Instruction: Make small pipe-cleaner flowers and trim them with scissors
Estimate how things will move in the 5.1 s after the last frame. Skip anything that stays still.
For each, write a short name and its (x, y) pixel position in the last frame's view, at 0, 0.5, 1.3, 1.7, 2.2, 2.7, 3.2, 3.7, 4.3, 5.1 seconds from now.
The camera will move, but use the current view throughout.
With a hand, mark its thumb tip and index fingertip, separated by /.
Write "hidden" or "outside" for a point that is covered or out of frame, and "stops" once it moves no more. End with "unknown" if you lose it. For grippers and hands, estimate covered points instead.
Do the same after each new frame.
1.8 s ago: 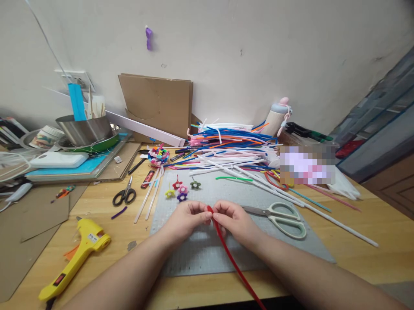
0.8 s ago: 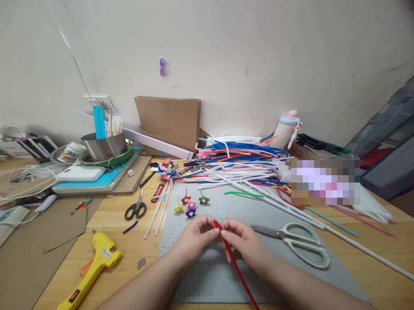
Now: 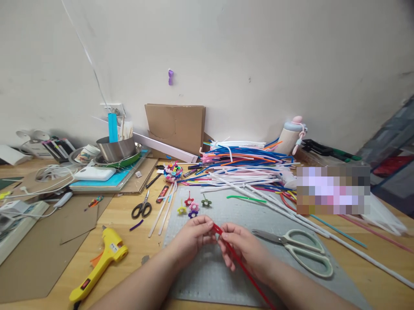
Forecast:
red pipe cleaner: (243, 267) (249, 261) (250, 266) (249, 261) (245, 260) (244, 262) (247, 262) (246, 262) (246, 260) (247, 265)
left hand: (215, 222)/(213, 230) (216, 224)/(212, 224) (223, 230)/(218, 233) (219, 229)/(217, 230) (220, 227)/(217, 222) (225, 235)/(221, 235) (217, 236)/(224, 236) (218, 241)/(223, 238) (219, 230)/(220, 230) (223, 231)/(221, 233)
right hand: (220, 233)/(221, 239) (222, 234)/(224, 236) (225, 244)/(228, 245) (229, 241)/(229, 243) (225, 231)/(228, 238) (223, 235)/(225, 242) (224, 237)/(227, 243) (223, 240)/(226, 244) (224, 239)/(228, 243) (222, 233)/(226, 243)

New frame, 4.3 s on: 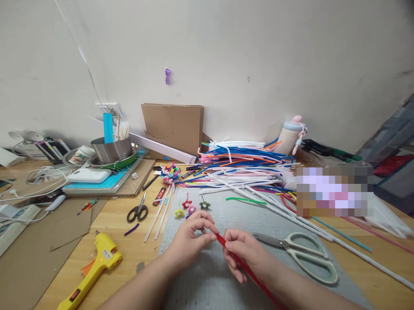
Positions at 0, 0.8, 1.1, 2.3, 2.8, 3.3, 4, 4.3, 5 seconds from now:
red pipe cleaner: (246, 270) (248, 275) (246, 277) (214, 238) (214, 237) (247, 271) (214, 298) (203, 305) (200, 308)
left hand: (218, 237)/(219, 236) (222, 238)/(219, 240) (222, 240)/(219, 243) (225, 244)/(218, 244) (224, 243)/(217, 245) (225, 244)/(220, 247) outside/(141, 285) outside outside/(153, 306)
right hand: (223, 245)/(228, 250) (221, 239)/(226, 250) (220, 242)/(221, 250) (225, 248)/(226, 256) (223, 248)/(227, 260) (222, 246)/(226, 250) (224, 303)/outside (212, 306)/outside (212, 304)/outside

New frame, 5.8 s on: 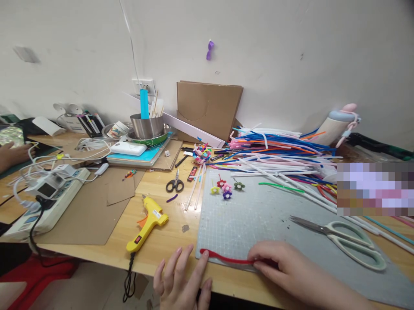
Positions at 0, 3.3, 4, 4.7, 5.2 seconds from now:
red pipe cleaner: (246, 262) (256, 264) (274, 265) (244, 263) (241, 264)

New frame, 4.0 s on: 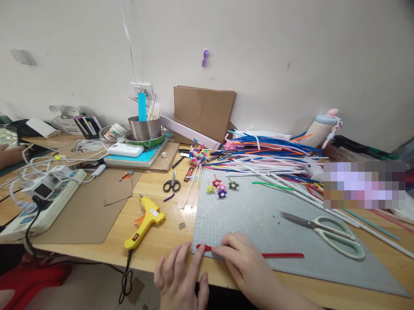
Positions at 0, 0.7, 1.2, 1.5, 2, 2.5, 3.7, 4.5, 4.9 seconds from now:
red pipe cleaner: (264, 256) (238, 256) (235, 257) (235, 256) (234, 256) (234, 257) (234, 256) (235, 255) (239, 255)
right hand: (224, 254)/(214, 257) (249, 257)/(238, 260) (248, 259)/(237, 262) (248, 257)/(236, 261) (247, 257)/(235, 261) (247, 257)/(235, 261) (247, 256)/(235, 260) (246, 257)/(235, 260) (249, 256)/(239, 259)

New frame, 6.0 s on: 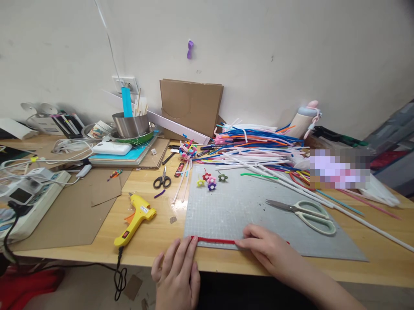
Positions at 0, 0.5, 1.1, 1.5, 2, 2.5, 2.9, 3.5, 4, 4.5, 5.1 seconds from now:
right hand: (248, 245)/(237, 248) (265, 241)/(250, 242) (290, 219)/(286, 219) (238, 238)/(230, 230) (253, 235)/(243, 228) (246, 245)/(236, 244) (249, 245)/(238, 248) (250, 243)/(242, 251) (255, 241)/(249, 252) (256, 241)/(249, 252) (255, 247)/(245, 245)

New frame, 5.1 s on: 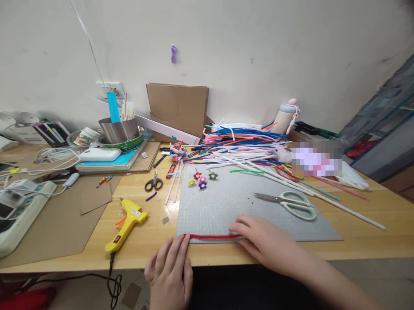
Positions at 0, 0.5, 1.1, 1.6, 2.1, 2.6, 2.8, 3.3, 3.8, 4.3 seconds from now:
red pipe cleaner: (230, 237) (226, 233) (225, 237) (224, 238) (226, 237) (225, 238) (224, 237) (241, 213) (246, 213) (224, 237)
left hand: (184, 259)/(189, 237) (184, 259)/(190, 237) (184, 260)/(189, 237) (183, 261)/(189, 238) (188, 259)/(192, 238) (176, 264)/(180, 242) (181, 252)/(186, 239) (241, 217)/(240, 220) (201, 193)/(203, 193) (175, 263)/(181, 245)
right hand: (243, 239)/(234, 238) (231, 233)/(225, 238) (234, 238)/(231, 249) (233, 238)/(236, 248) (233, 238)/(231, 243) (232, 237)/(229, 241) (232, 235)/(229, 240) (245, 212)/(242, 216) (254, 213)/(252, 217) (230, 234)/(230, 240)

